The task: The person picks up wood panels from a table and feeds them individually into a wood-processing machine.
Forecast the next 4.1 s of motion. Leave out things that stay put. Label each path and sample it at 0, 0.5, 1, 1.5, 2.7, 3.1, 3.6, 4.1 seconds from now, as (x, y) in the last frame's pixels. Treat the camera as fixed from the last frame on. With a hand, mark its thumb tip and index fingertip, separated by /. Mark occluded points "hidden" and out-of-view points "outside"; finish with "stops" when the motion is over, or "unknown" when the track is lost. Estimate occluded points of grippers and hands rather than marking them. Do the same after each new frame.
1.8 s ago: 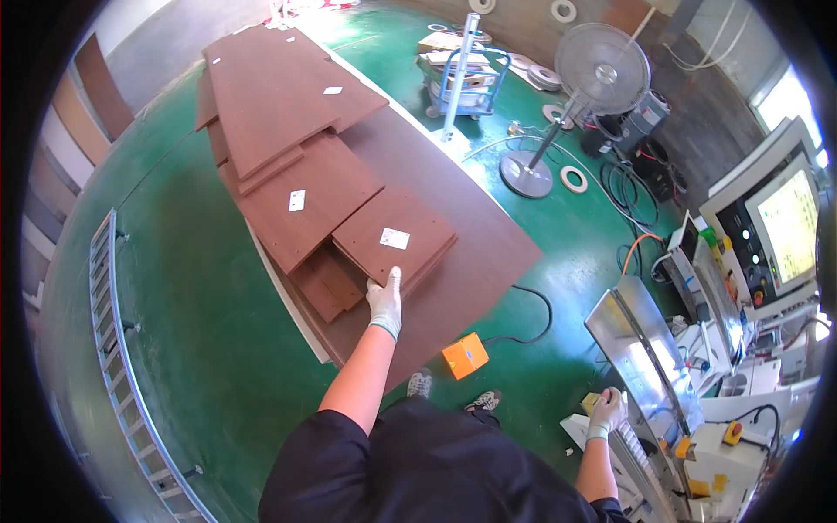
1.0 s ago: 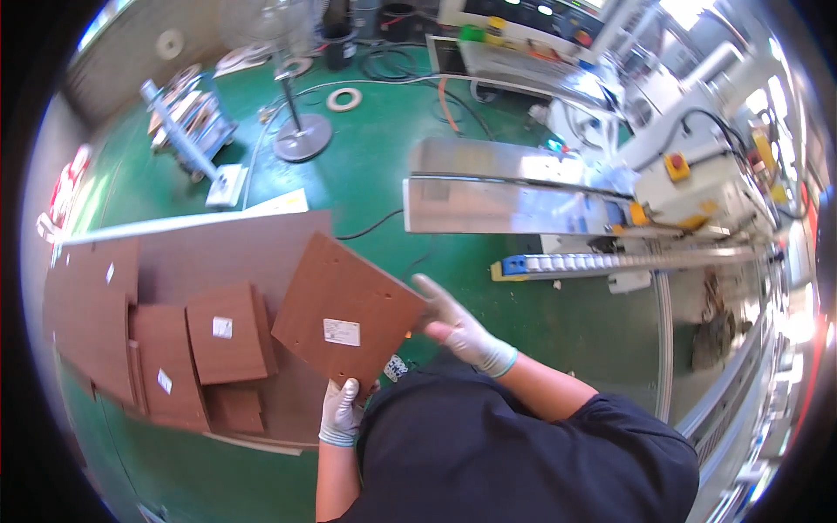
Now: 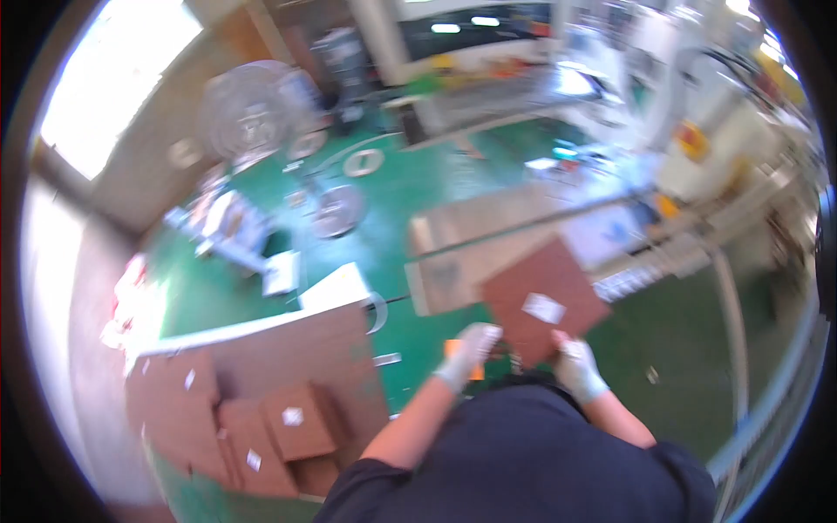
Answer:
small square brown wood panel: (544, 301) (567, 284) (576, 260) (628, 237) (715, 218) (715, 218) hidden hidden
left hand: (496, 328)/(500, 337) (483, 346)/(489, 347) (429, 329)/(425, 318) (444, 281)/(435, 263) (439, 315)/(433, 295) (338, 445)/(345, 442) (318, 439)/(329, 441) (329, 432)/(332, 444)
right hand: (560, 333)/(549, 337) (591, 302)/(576, 310) (571, 301)/(562, 317) (609, 285)/(598, 304) (668, 252)/(668, 258) (528, 314)/(540, 320) (532, 302)/(542, 303) (526, 311)/(533, 309)

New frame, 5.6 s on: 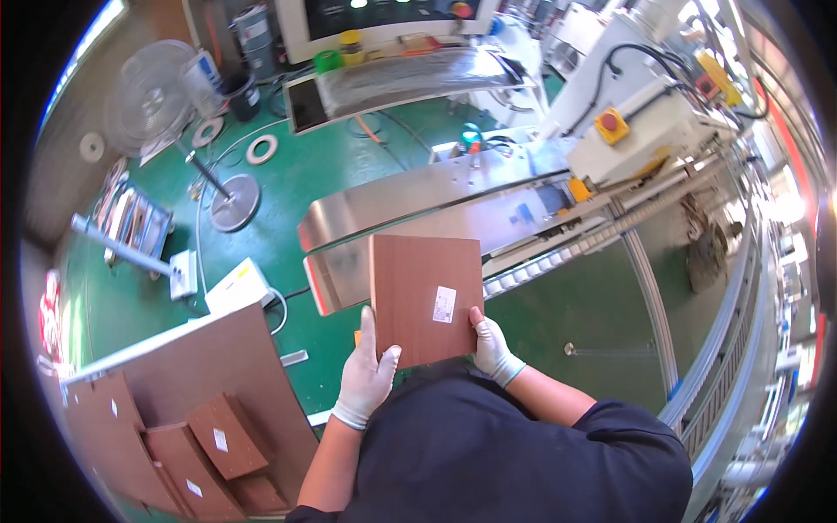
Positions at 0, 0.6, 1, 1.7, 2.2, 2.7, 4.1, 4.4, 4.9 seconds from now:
small square brown wood panel: (425, 298) (520, 244) (538, 219) (591, 191) (620, 199) (627, 206) hidden hidden hidden
small square brown wood panel: (226, 435) (226, 435) (226, 435) (226, 435) (226, 435) (226, 435) (393, 300) (427, 287) (444, 258)
left hand: (395, 351)/(364, 310) (363, 299)/(357, 265) (359, 302)/(353, 267) (361, 306)/(346, 273) (369, 299)/(354, 269) (255, 453)/(252, 466) (378, 361)/(378, 340) (407, 344)/(405, 326) (412, 294)/(418, 296)
right hand: (475, 311)/(453, 316) (500, 299)/(507, 299) (479, 280)/(492, 260) (564, 240)/(569, 222) (582, 222)/(595, 217) (494, 254)/(505, 232) (453, 284)/(443, 272) (483, 286)/(479, 276) (473, 295)/(477, 276)

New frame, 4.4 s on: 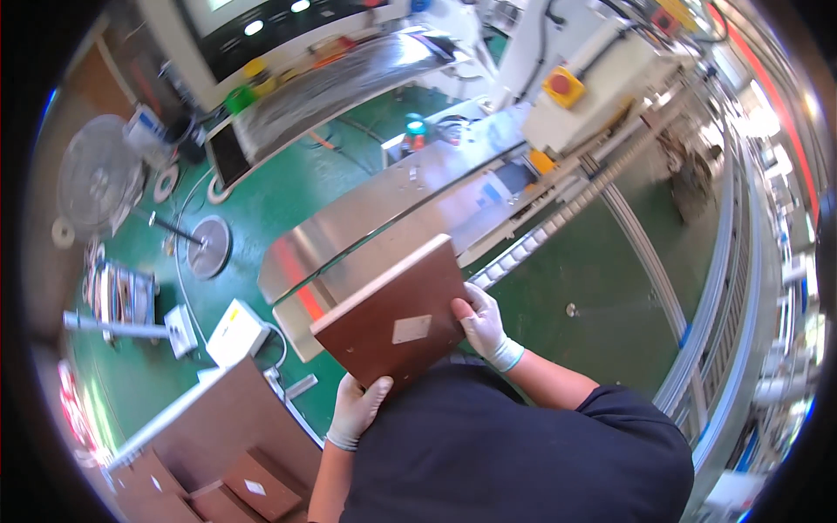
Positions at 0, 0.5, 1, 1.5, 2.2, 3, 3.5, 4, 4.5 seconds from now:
small square brown wood panel: (392, 318) (402, 280) (465, 231) (531, 177) (582, 164) (635, 142) hidden hidden hidden
small square brown wood panel: (262, 485) (262, 485) (262, 485) (262, 485) (262, 485) (262, 485) (262, 485) (265, 483) (256, 460)
left hand: (388, 378)/(383, 358) (385, 320)/(394, 316) (325, 296)/(321, 298) (319, 290)/(313, 292) (321, 289)/(312, 288) (327, 331)/(315, 320) (300, 491)/(313, 493) (299, 495)/(308, 496) (315, 460)/(317, 449)
right hand: (452, 301)/(447, 288) (446, 308)/(445, 289) (447, 270)/(450, 252) (513, 208)/(517, 197) (598, 174)/(592, 169) (461, 256)/(463, 254) (399, 303)/(394, 295) (397, 295)/(395, 285) (347, 368)/(337, 357)

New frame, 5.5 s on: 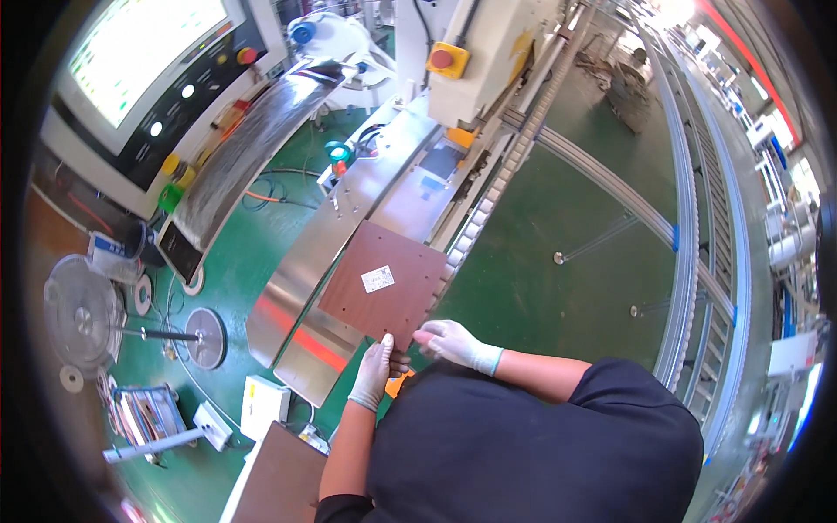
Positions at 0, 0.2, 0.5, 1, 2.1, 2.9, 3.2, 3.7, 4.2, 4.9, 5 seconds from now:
small square brown wood panel: (382, 284) (392, 263) (400, 251) (403, 243) (495, 119) (509, 114) hidden hidden hidden hidden hidden
small square brown wood panel: outside outside outside outside outside outside outside outside outside (340, 406) (349, 381)
left hand: (389, 335)/(399, 349) (390, 325)/(396, 339) (326, 351)/(309, 336) (322, 359)/(301, 344) (317, 366)/(297, 351) (345, 438)/(318, 443) outside outside (354, 518)/(359, 516) (359, 435)/(360, 424) (366, 417)/(366, 407)
right hand: (419, 331)/(422, 341) (413, 319)/(421, 323) (422, 338)/(434, 288) (417, 323)/(428, 275) (500, 183)/(505, 148) (416, 280)/(420, 273) (391, 318)/(397, 309) (384, 331)/(389, 320) (370, 462)/(365, 455) (411, 379)/(408, 371) (424, 355)/(420, 350)

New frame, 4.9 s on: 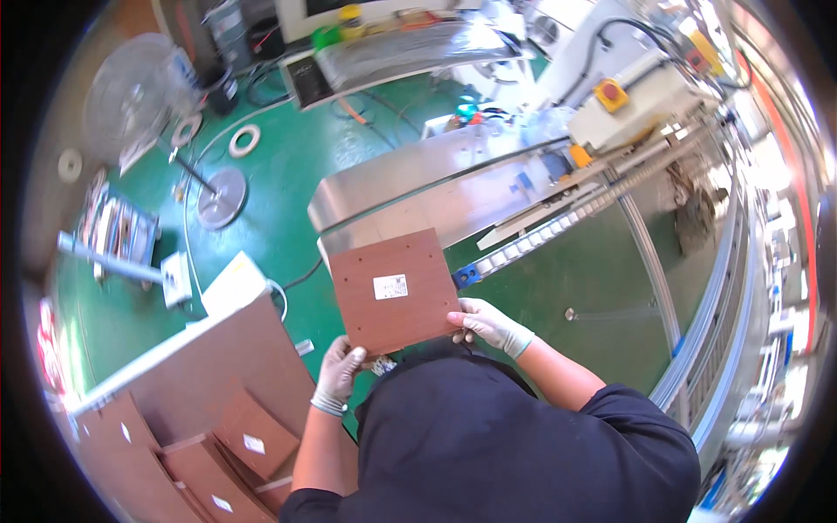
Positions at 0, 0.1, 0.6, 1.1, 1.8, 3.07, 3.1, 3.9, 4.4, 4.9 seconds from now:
small square brown wood panel: (395, 292) (421, 273) (506, 220) (553, 187) (598, 152) (638, 169) (638, 169) hidden hidden hidden
small square brown wood panel: (254, 435) (254, 435) (254, 435) (254, 435) (254, 435) (254, 435) (254, 435) (311, 371) (304, 350) (453, 256)
left hand: (361, 346)/(363, 338) (380, 331)/(380, 324) (428, 264)/(425, 288) (365, 262)/(354, 239) (359, 267)/(349, 246) (293, 448)/(296, 453) (293, 448)/(292, 456) (318, 403)/(283, 410) (278, 388)/(291, 371) (424, 324)/(422, 303)
right hand: (449, 315)/(441, 310) (469, 301)/(461, 297) (459, 301)/(480, 262) (463, 264)/(477, 230) (551, 216)/(560, 189) (444, 254)/(439, 237) (444, 254)/(439, 237) (355, 364)/(355, 356) (342, 327)/(345, 330) (499, 278)/(477, 273)

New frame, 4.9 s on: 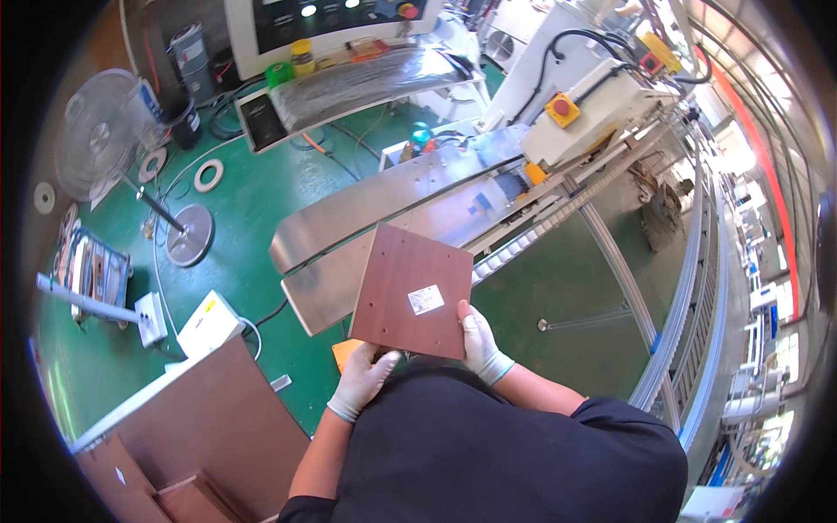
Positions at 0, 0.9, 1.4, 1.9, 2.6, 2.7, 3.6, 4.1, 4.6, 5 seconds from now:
small square brown wood panel: (413, 290) (480, 246) (487, 212) (524, 189) (570, 174) (578, 173) hidden hidden hidden hidden
left hand: (393, 357)/(388, 336) (317, 337)/(305, 303) (313, 341)/(302, 305) (310, 342)/(294, 307) (295, 343)/(283, 310) (297, 337)/(287, 305) (270, 503)/(265, 515) (282, 508)/outside outside outside
right hand: (462, 306)/(441, 302) (460, 304)/(479, 272) (452, 265)/(461, 237) (495, 229)/(504, 205) (526, 205)/(546, 188) (525, 206)/(541, 188) (415, 282)/(409, 269) (417, 297)/(412, 277) (418, 293)/(414, 272) (408, 296)/(406, 277)

